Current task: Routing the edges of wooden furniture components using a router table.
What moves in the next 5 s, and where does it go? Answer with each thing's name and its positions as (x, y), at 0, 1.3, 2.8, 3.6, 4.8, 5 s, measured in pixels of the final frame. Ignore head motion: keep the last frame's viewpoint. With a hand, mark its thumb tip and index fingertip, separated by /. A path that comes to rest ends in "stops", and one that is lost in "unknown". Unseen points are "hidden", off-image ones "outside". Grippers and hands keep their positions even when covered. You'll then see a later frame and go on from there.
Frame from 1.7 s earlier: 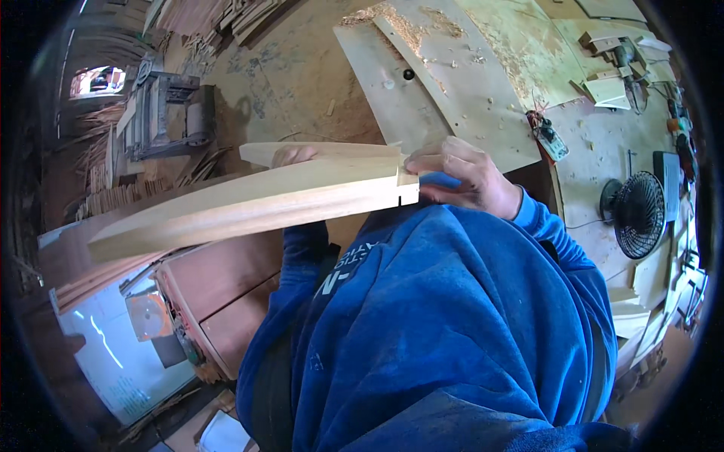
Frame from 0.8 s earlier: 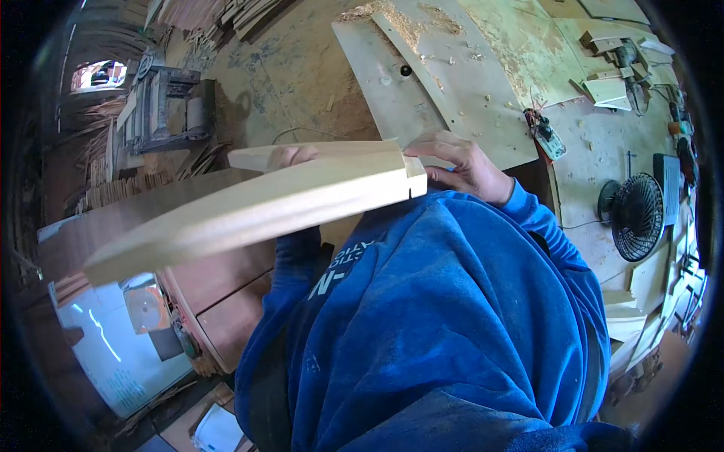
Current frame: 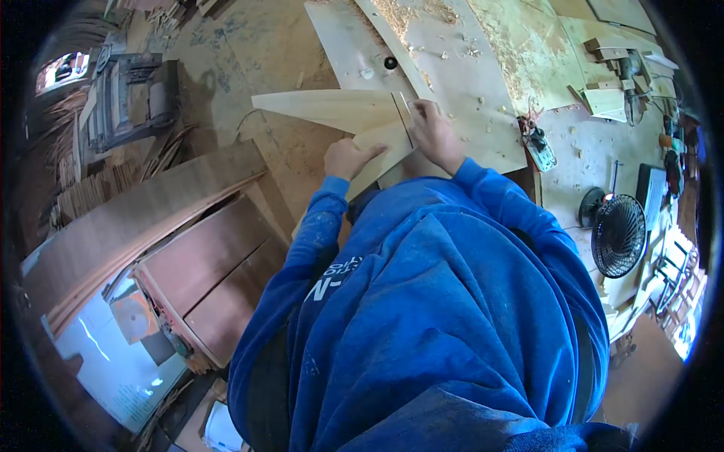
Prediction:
V-shaped wooden furniture piece: (362, 121) (354, 90) (337, 70) (319, 118) (338, 148) (336, 144)
left hand: (384, 149)/(356, 151) (364, 89)/(349, 87) (336, 69)/(328, 74) (326, 123)/(303, 107) (364, 161)/(332, 125) (359, 155)/(332, 123)
right hand: (412, 125)/(410, 111) (375, 98)/(371, 78) (352, 62)/(350, 44) (425, 146)/(421, 138) (432, 154)/(421, 133) (432, 152)/(422, 134)

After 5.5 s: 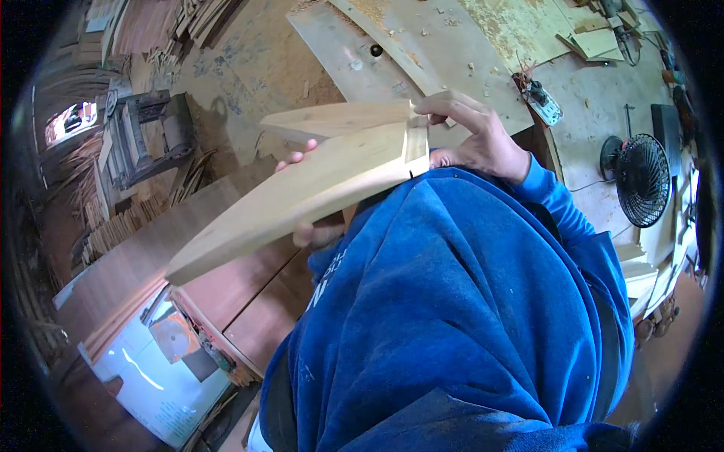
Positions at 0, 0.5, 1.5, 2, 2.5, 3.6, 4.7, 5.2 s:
V-shaped wooden furniture piece: (339, 153) (341, 168) (352, 116) (358, 106) (355, 100) (361, 94) (360, 90) (360, 88)
left hand: (302, 222)/(280, 159) (280, 262)/(255, 180) (331, 106)/(329, 106) (341, 97)/(337, 107) (343, 89)/(343, 98) (355, 90)/(343, 91) (350, 85)/(339, 83) (348, 84)/(339, 83)
right hand: (431, 171)/(421, 111) (435, 176)/(427, 128) (396, 110)/(392, 97) (407, 115)/(400, 98) (368, 104)/(362, 87) (369, 96)/(364, 75) (366, 88)/(362, 70) (365, 86)/(360, 67)

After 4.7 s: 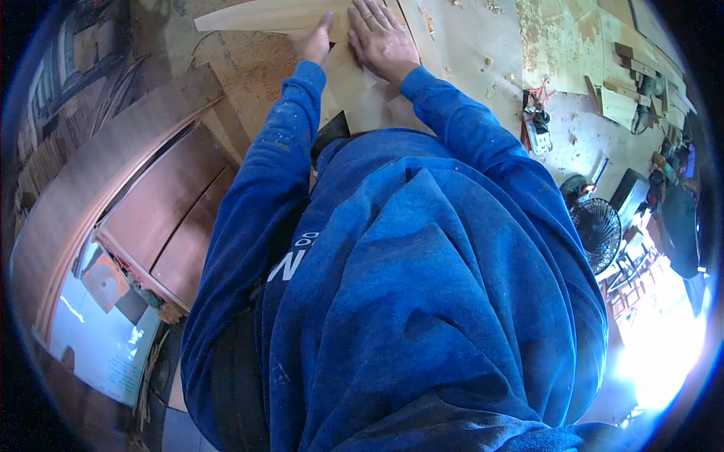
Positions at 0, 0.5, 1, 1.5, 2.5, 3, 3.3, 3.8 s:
V-shaped wooden furniture piece: (339, 27) (340, 24) (336, 20) (332, 14) (327, 5) outside stops
left hand: (328, 15)/(313, 8) (325, 12)/(313, 7) (320, 8)/(316, 7) (317, 1)/(323, 5) outside outside outside outside
right hand: (352, 32)/(354, 8) (351, 29)/(354, 5) (348, 25)/outside (344, 17)/outside (340, 4)/outside outside outside outside

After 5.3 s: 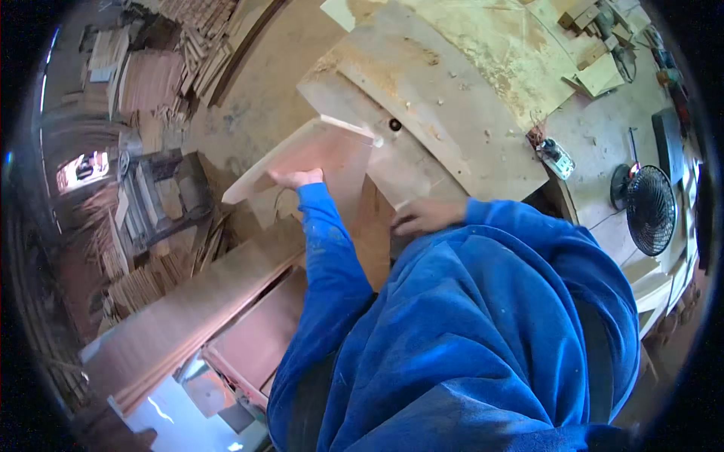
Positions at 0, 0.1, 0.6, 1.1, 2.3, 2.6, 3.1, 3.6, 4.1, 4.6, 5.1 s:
V-shaped wooden furniture piece: (328, 153) (312, 183) (321, 273) (322, 298) (279, 261) (280, 270) (295, 306) (292, 307) (294, 286) (300, 276) (363, 195)
left hand: (270, 167)/(283, 151) (265, 210)/(276, 184) (254, 300)/(257, 292) (265, 341)/(269, 309) (244, 232)/(249, 231) (230, 260)/(239, 248) (230, 300)/(235, 302) (227, 326)/(232, 322) (234, 333)/(236, 297) (248, 330)/(243, 274) (332, 182)/(331, 181)
right hand: (393, 224)/(389, 218) (427, 218)/(422, 213) (436, 250)/(420, 232) (416, 294)/(400, 279) (329, 309)/(312, 296) (345, 309)/(331, 297) (382, 321)/(373, 310) (387, 290)/(378, 281) (393, 273)/(382, 255) (403, 251)/(394, 233) (420, 197)/(422, 187)

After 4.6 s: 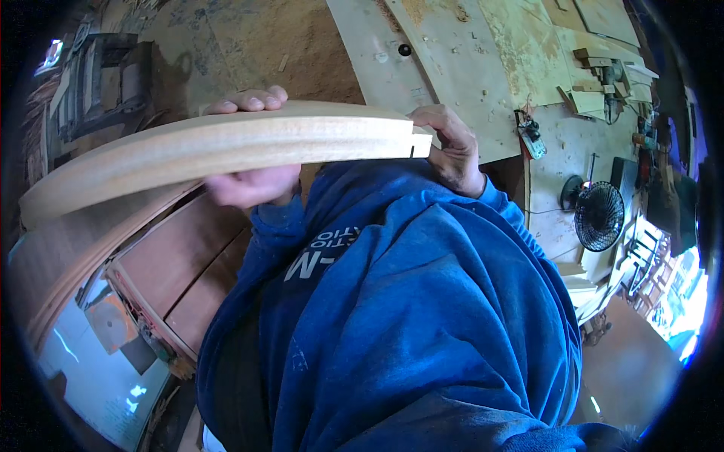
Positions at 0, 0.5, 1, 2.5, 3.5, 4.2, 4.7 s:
V-shaped wooden furniture piece: (300, 130) (352, 98) (367, 88) (367, 78) (363, 72) (361, 70) (361, 65)
left hand: (204, 189)/(231, 102) (328, 74)/(318, 77) (350, 62)/(338, 76) (363, 75)/(343, 72) (359, 66)/(344, 62) (356, 68)/(342, 64) (355, 62)/(336, 56)
right hand: (409, 146)/(411, 123) (411, 118)/(412, 112) (383, 105)/(380, 84) (377, 89)/(378, 64) (373, 81)/(374, 56) (370, 77)/(371, 52) (369, 72)/(370, 48)

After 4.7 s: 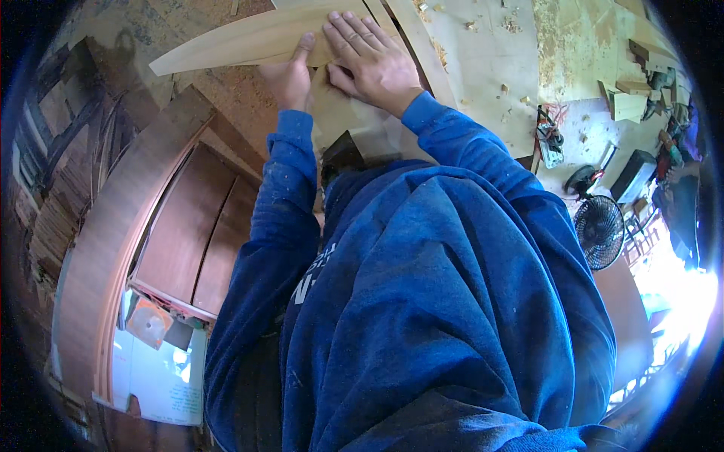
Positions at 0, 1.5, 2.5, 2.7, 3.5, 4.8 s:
V-shaped wooden furniture piece: (319, 45) (272, 15) (208, 261) (206, 251) (290, 84) (309, 44)
left hand: (311, 36)/(283, 27) (267, 2)/outside (119, 264)/(128, 274) (122, 243)/(126, 248) (250, 41)/(273, 29) (307, 37)/(300, 41)
right hand: (332, 64)/(328, 25) (288, 32)/outside (342, 256)/(318, 254) (324, 262)/(306, 268) (366, 132)/(374, 115) (357, 66)/(360, 85)

